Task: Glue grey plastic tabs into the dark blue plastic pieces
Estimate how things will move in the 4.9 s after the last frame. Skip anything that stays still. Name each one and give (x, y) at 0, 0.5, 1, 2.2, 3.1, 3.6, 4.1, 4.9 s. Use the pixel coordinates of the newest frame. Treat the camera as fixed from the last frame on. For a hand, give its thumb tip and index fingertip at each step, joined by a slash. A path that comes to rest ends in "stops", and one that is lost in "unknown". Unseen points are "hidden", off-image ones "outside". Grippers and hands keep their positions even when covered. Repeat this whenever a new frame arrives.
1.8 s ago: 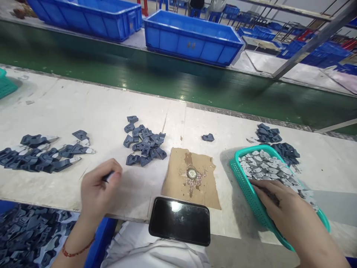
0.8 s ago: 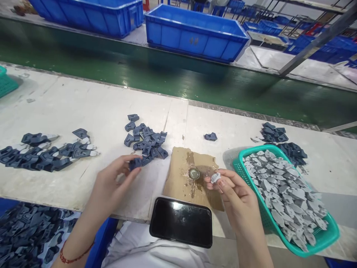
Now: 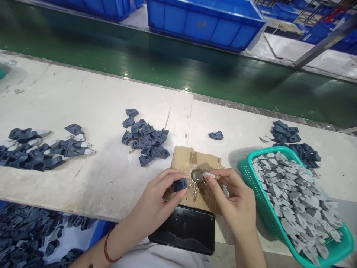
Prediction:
dark blue plastic piece: (180, 185) (180, 184) (181, 186) (185, 194) (188, 211) (159, 200) (104, 180) (81, 167)
grey plastic tab: (209, 176) (198, 177) (203, 179) (195, 193) (198, 214) (168, 204) (114, 180) (96, 166)
left hand: (184, 189)/(189, 181) (184, 189)/(191, 181) (187, 191)/(191, 182) (191, 198)/(194, 189) (188, 212)/(200, 201) (176, 218)/(177, 204) (123, 174)/(117, 183) (146, 165)/(145, 161)
right hand: (207, 176)/(207, 178) (202, 178)/(201, 184) (208, 176)/(207, 184) (200, 192)/(194, 191) (199, 182)/(167, 180) (255, 186)/(243, 176) unknown

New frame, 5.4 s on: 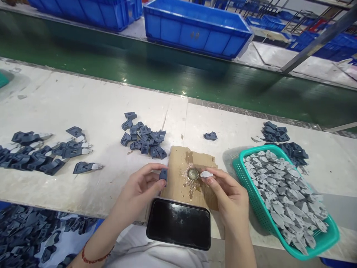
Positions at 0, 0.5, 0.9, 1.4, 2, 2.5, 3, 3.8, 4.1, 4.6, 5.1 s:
dark blue plastic piece: (163, 176) (176, 177) (176, 178) (177, 181) (177, 180) (177, 183) (179, 186) (180, 186) (183, 195) (186, 198) (186, 201)
grey plastic tab: (206, 174) (209, 174) (218, 172) (205, 172) (194, 168) (198, 173) (189, 180) (191, 185) (194, 196) (195, 201) (194, 203)
left hand: (166, 179)/(168, 170) (179, 182)/(182, 175) (179, 185)/(184, 177) (181, 185)/(184, 179) (181, 185)/(185, 179) (183, 187)/(186, 180) (185, 189)/(190, 182) (185, 190)/(190, 181) (187, 198)/(194, 189) (190, 201)/(197, 192) (187, 203)/(196, 196)
right hand: (207, 176)/(205, 170) (209, 176)/(208, 171) (220, 172)/(215, 166) (204, 165)/(207, 180) (195, 166)/(198, 177) (198, 164)/(202, 182) (189, 168)/(192, 189) (199, 165)/(185, 172) (191, 162)/(172, 171) (189, 164)/(174, 177) (188, 165)/(178, 182)

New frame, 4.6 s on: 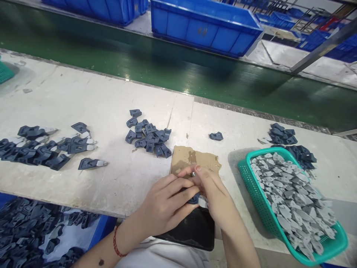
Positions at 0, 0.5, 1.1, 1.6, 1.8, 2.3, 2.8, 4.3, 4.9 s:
dark blue plastic piece: (193, 199) (193, 202) (148, 192) (89, 168) (92, 157) (90, 152) stops
grey plastic tab: (202, 202) (201, 204) (152, 197) (96, 166) (100, 157) (102, 155) stops
dark blue plastic piece: (150, 147) (150, 147) (150, 147) (150, 147) (150, 147) (149, 146) (147, 151) (180, 181) (181, 184)
grey plastic tab: hidden hidden hidden hidden (263, 170) (216, 170) (217, 172) (207, 175) (191, 180)
left hand: (196, 202)/(204, 193) (193, 204)/(202, 197) (159, 193)/(157, 197) (107, 161)/(103, 169) (110, 157)/(108, 152) (150, 151)/(146, 141) (147, 155)/(149, 145) (187, 186)/(188, 181) (190, 189)/(186, 184)
right hand: (195, 164)/(179, 176) (195, 165)/(183, 181) (257, 174)/(247, 173) (253, 173)/(250, 175) (262, 172)/(260, 172) (217, 171)/(213, 166) (219, 170)/(216, 168) (211, 171)/(214, 179) (194, 175)/(196, 184)

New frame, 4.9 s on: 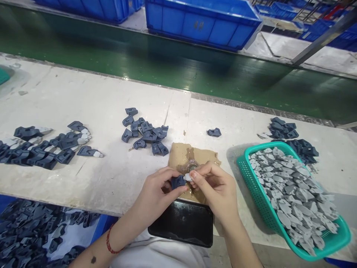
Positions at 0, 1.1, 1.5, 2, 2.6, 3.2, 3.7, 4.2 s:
dark blue plastic piece: (178, 182) (177, 181) (183, 195) (184, 199) (174, 191) (100, 163) hidden hidden
grey plastic tab: (188, 177) (187, 181) (194, 200) (192, 202) (186, 196) (108, 159) hidden hidden
dark blue plastic piece: (127, 136) (127, 136) (127, 136) (127, 136) (127, 136) (127, 136) (127, 136) (122, 144)
left hand: (187, 186)/(184, 181) (187, 186)/(186, 180) (184, 191)/(188, 187) (187, 196)/(193, 191) (179, 190)/(185, 187) (108, 164)/(109, 157) (127, 143)/(123, 130) (128, 151)/(124, 134)
right hand: (191, 172)/(194, 182) (192, 173)/(190, 180) (198, 171)/(176, 173) (192, 167)/(176, 183) (214, 173)/(199, 172) (260, 176)/(250, 173) (262, 179)/(255, 178) (236, 176)/(227, 171)

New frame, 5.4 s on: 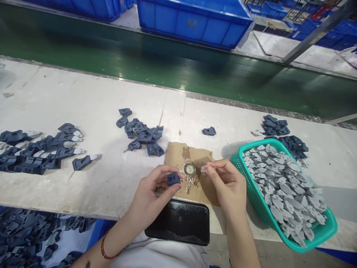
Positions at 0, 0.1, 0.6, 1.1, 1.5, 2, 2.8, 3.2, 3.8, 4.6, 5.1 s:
dark blue plastic piece: (173, 179) (173, 178) (171, 176) (171, 176) (175, 178) (178, 179) (177, 180) (176, 179) (176, 177) (176, 184) (115, 166)
grey plastic tab: (204, 170) (201, 169) (194, 169) (194, 169) (195, 169) (195, 176) (187, 178) (185, 177) (179, 170) (179, 177) (125, 161)
left hand: (180, 183)/(178, 174) (180, 183)/(179, 175) (173, 178)/(170, 176) (177, 178)/(175, 170) (178, 182)/(180, 173) (183, 183)/(185, 177) (183, 185)/(186, 178) (182, 184)/(187, 180) (182, 181)/(180, 176) (184, 186)/(181, 187) (123, 168)/(122, 161)
right hand: (205, 165)/(207, 169) (203, 166)/(204, 170) (197, 168)/(197, 175) (197, 169)/(197, 177) (198, 169)/(199, 178) (200, 169)/(202, 180) (191, 174)/(194, 184) (188, 172)/(190, 185) (179, 187)/(176, 158) (174, 187)/(173, 168) (255, 177)/(249, 173)

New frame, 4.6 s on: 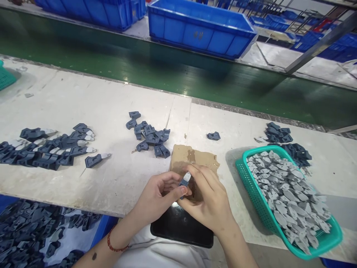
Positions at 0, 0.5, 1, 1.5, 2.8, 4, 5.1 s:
dark blue plastic piece: (184, 184) (126, 165) (112, 161) (99, 158) stops
grey plastic tab: (187, 176) (137, 159) hidden hidden (112, 152) stops
dark blue plastic piece: (142, 146) (142, 146) (142, 146) (140, 149) (178, 176) (179, 180) (181, 183)
grey plastic tab: hidden hidden hidden (265, 181) (208, 169) (197, 172) (191, 179)
left hand: (192, 186)/(187, 187) (133, 167)/(132, 160) (122, 157)/(122, 148) (140, 153)/(140, 141) (183, 181)/(183, 174) (185, 184)/(178, 181) (187, 188)/(187, 180)
right hand: (181, 187)/(181, 168) (258, 182)/(252, 178) (259, 186)/(256, 185) (267, 180)/(265, 175) (205, 170)/(204, 167) (200, 176)/(196, 174) (193, 181)/(190, 180)

